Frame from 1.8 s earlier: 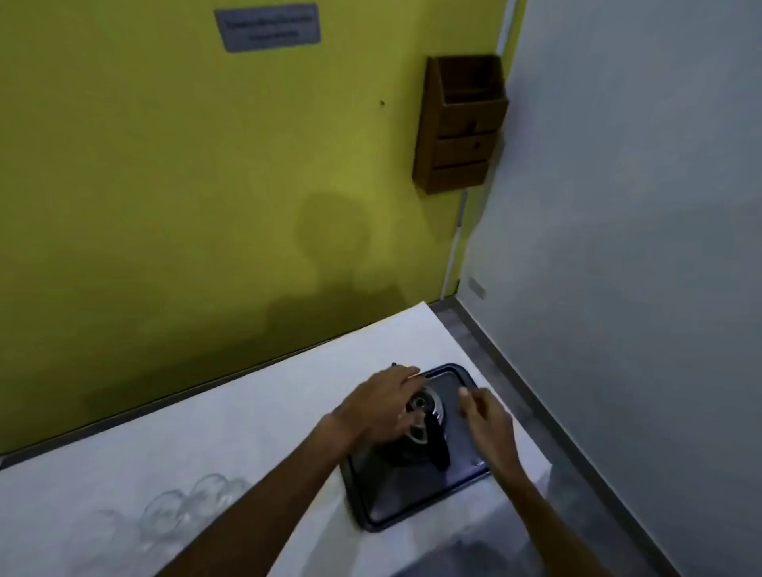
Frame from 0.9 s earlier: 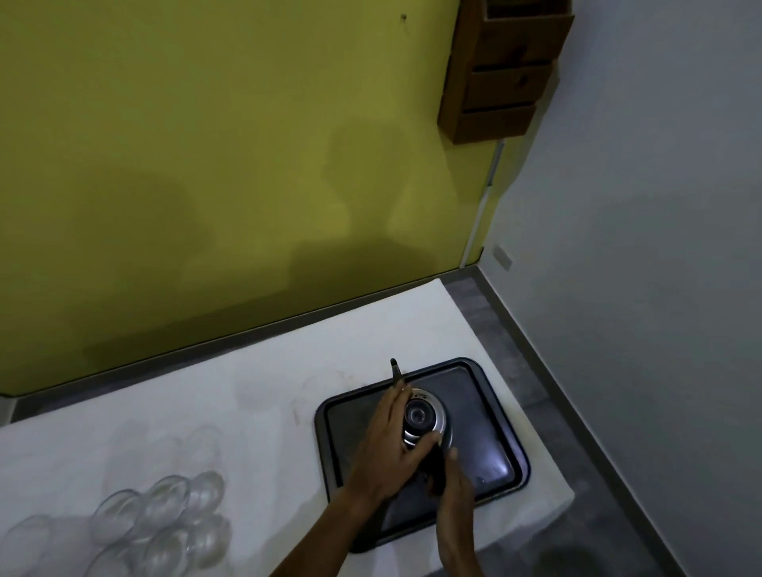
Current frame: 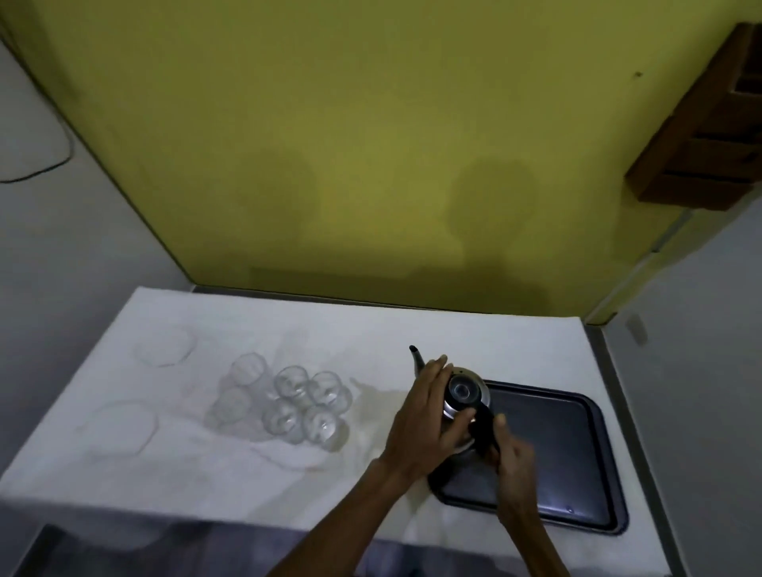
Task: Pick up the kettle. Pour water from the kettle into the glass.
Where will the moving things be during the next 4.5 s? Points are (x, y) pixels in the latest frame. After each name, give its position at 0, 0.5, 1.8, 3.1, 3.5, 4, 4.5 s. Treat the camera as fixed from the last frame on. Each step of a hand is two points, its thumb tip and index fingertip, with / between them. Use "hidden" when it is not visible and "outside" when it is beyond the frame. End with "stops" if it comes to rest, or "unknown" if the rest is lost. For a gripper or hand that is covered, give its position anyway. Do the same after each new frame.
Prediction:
steel gooseneck kettle with black handle: (460, 407) (394, 415) (391, 403) (396, 400) (397, 401) (388, 403) (383, 418)
left hand: (469, 403)/(449, 363) (401, 403)/(377, 369) (380, 388)/(371, 371) (386, 380)/(372, 366) (389, 384)/(373, 366) (389, 390)/(370, 366) (386, 407)/(359, 385)
right hand: (498, 418)/(467, 430) (421, 399)/(412, 423) (399, 369)/(426, 409) (401, 366)/(432, 405) (407, 369)/(426, 403) (419, 379)/(406, 405) (404, 381)/(407, 410)

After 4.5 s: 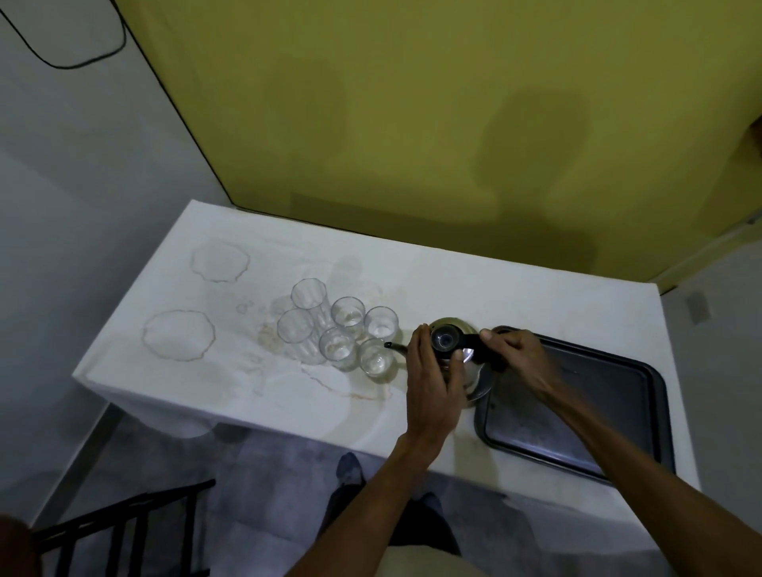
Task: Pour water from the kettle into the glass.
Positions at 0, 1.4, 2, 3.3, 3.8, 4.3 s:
steel gooseneck kettle with black handle: (454, 359) (458, 359) (460, 363) (456, 372) (430, 358) (414, 354)
left hand: (459, 350)/(426, 324) (446, 347)/(433, 325) (449, 349)/(431, 329) (460, 357)/(433, 328) (421, 340)/(407, 314) (402, 338)/(399, 315)
right hand: (484, 325)/(476, 355) (468, 326)/(483, 358) (467, 333)/(490, 366) (489, 345)/(482, 387) (453, 324)/(458, 364) (425, 316)/(434, 358)

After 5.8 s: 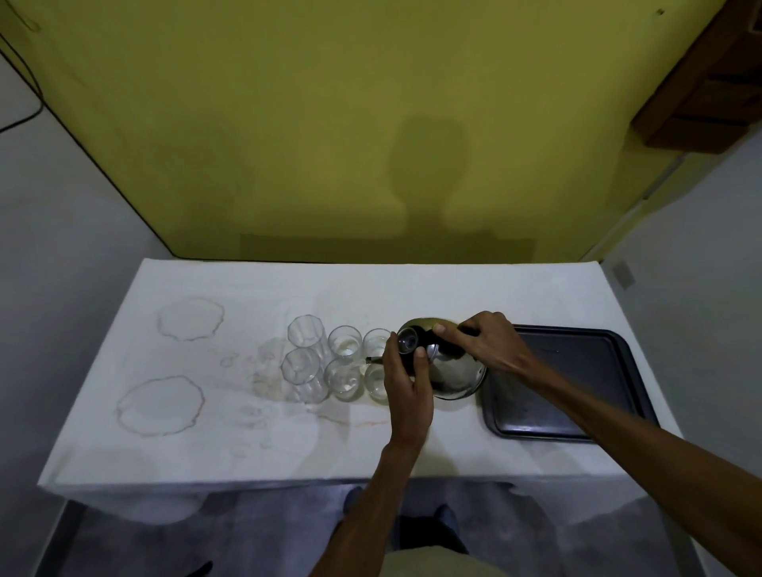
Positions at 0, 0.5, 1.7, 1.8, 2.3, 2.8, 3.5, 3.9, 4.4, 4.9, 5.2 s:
steel gooseneck kettle with black handle: (439, 357) (441, 357) (435, 331) (433, 330) (433, 331) (433, 330) (437, 330) (436, 328) (438, 328) (438, 329) (431, 325)
left hand: (418, 347)/(404, 329) (418, 347)/(405, 331) (431, 311)/(406, 297) (425, 308)/(407, 299) (413, 309)/(409, 302) (410, 311)/(406, 298) (410, 315)/(404, 301) (410, 313)/(405, 299) (410, 312)/(405, 299) (417, 307)/(412, 301) (429, 307)/(404, 291)
right hand: (433, 325)/(464, 361) (434, 326)/(481, 355) (457, 290)/(476, 337) (450, 287)/(471, 328) (431, 285)/(455, 324) (427, 287)/(464, 325) (429, 286)/(468, 321) (430, 286)/(474, 318) (429, 286)/(472, 319) (433, 285)/(464, 326) (450, 289)/(468, 332)

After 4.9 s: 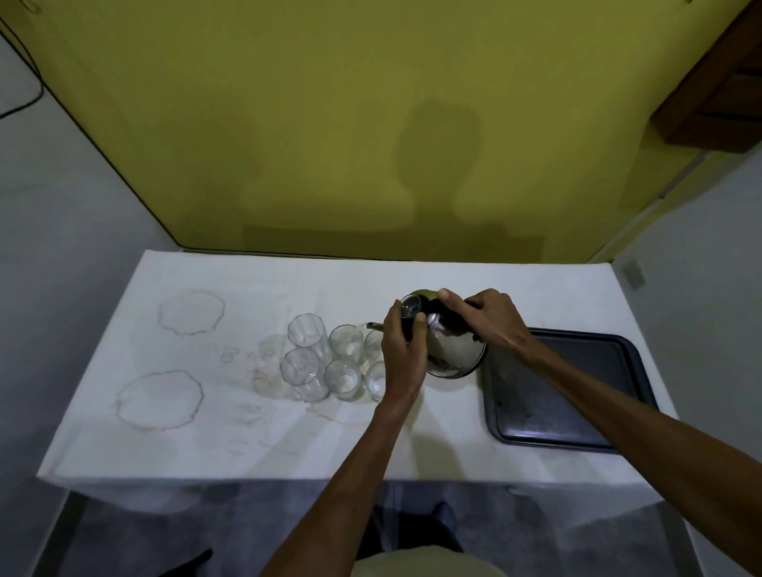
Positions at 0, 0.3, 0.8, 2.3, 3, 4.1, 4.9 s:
steel gooseneck kettle with black handle: (442, 333) (435, 330) (404, 328) (392, 350) (389, 345) stops
left hand: (421, 311)/(416, 303) (434, 311)/(408, 293) (406, 311)/(373, 288) (357, 334)/(354, 318) (354, 332)/(351, 317) (350, 331)/(343, 315) (345, 330)/(342, 314)
right hand: (439, 288)/(469, 330) (456, 292)/(473, 338) (439, 291)/(447, 333) (370, 317)/(425, 332) (360, 317)/(422, 326) (355, 314)/(412, 329) (350, 301)/(411, 336)

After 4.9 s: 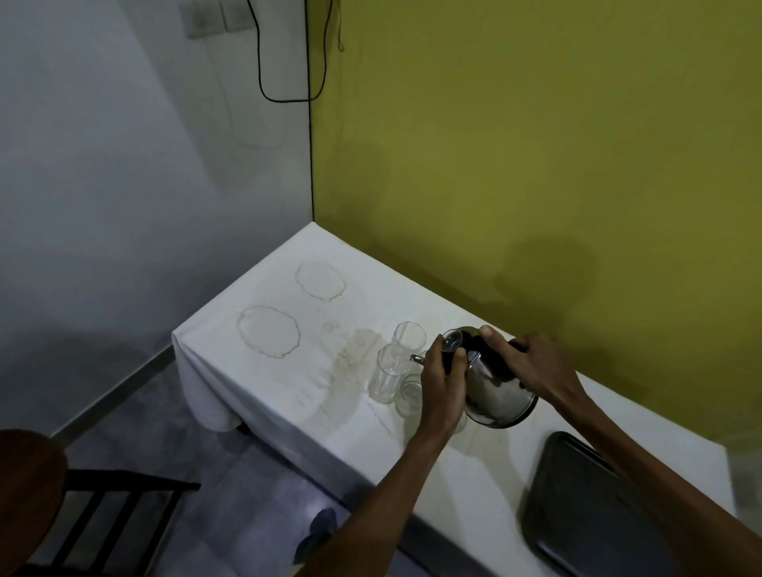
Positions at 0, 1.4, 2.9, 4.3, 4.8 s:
steel gooseneck kettle with black handle: (488, 376) (496, 374) (480, 384) (488, 348) (489, 345)
left hand: (457, 348)/(459, 334) (466, 344)/(463, 333) (478, 356)/(455, 332) (461, 320)/(464, 312) (458, 317)/(461, 310)
right hand: (481, 325)/(516, 380) (489, 322)/(517, 374) (508, 350)/(524, 396) (481, 298)/(516, 346) (476, 293)/(511, 336)

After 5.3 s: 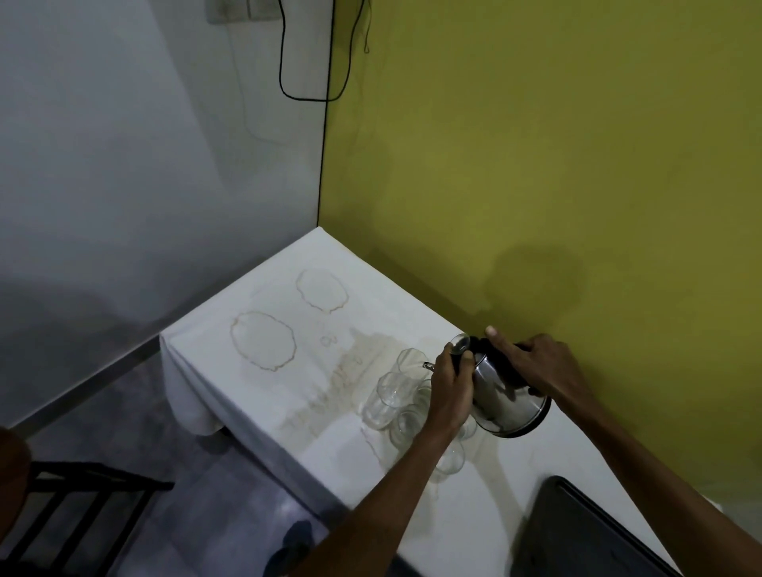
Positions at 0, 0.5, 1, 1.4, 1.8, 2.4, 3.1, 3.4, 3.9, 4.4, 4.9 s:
steel gooseneck kettle with black handle: (500, 385) (496, 381) (497, 375) (497, 373) (498, 371) (503, 372) (504, 377) (503, 382) (506, 380) (505, 371) (500, 362)
left hand: (466, 352)/(468, 343) (462, 346)/(463, 340) (461, 342)/(464, 337) (461, 337)/(464, 335) (459, 337)/(465, 332) (462, 340)/(469, 335) (485, 353)/(462, 335) (511, 372)/(459, 337) (509, 371)/(465, 340) (508, 358)/(464, 331) (495, 353)/(458, 329)
right hand: (489, 327)/(524, 375) (481, 318)/(524, 364) (479, 313)/(518, 360) (479, 308)/(516, 359) (479, 306)/(519, 356) (480, 305)/(521, 355) (479, 306)/(523, 356) (478, 309)/(521, 360) (481, 308)/(522, 362) (474, 301)/(522, 347) (463, 298)/(516, 333)

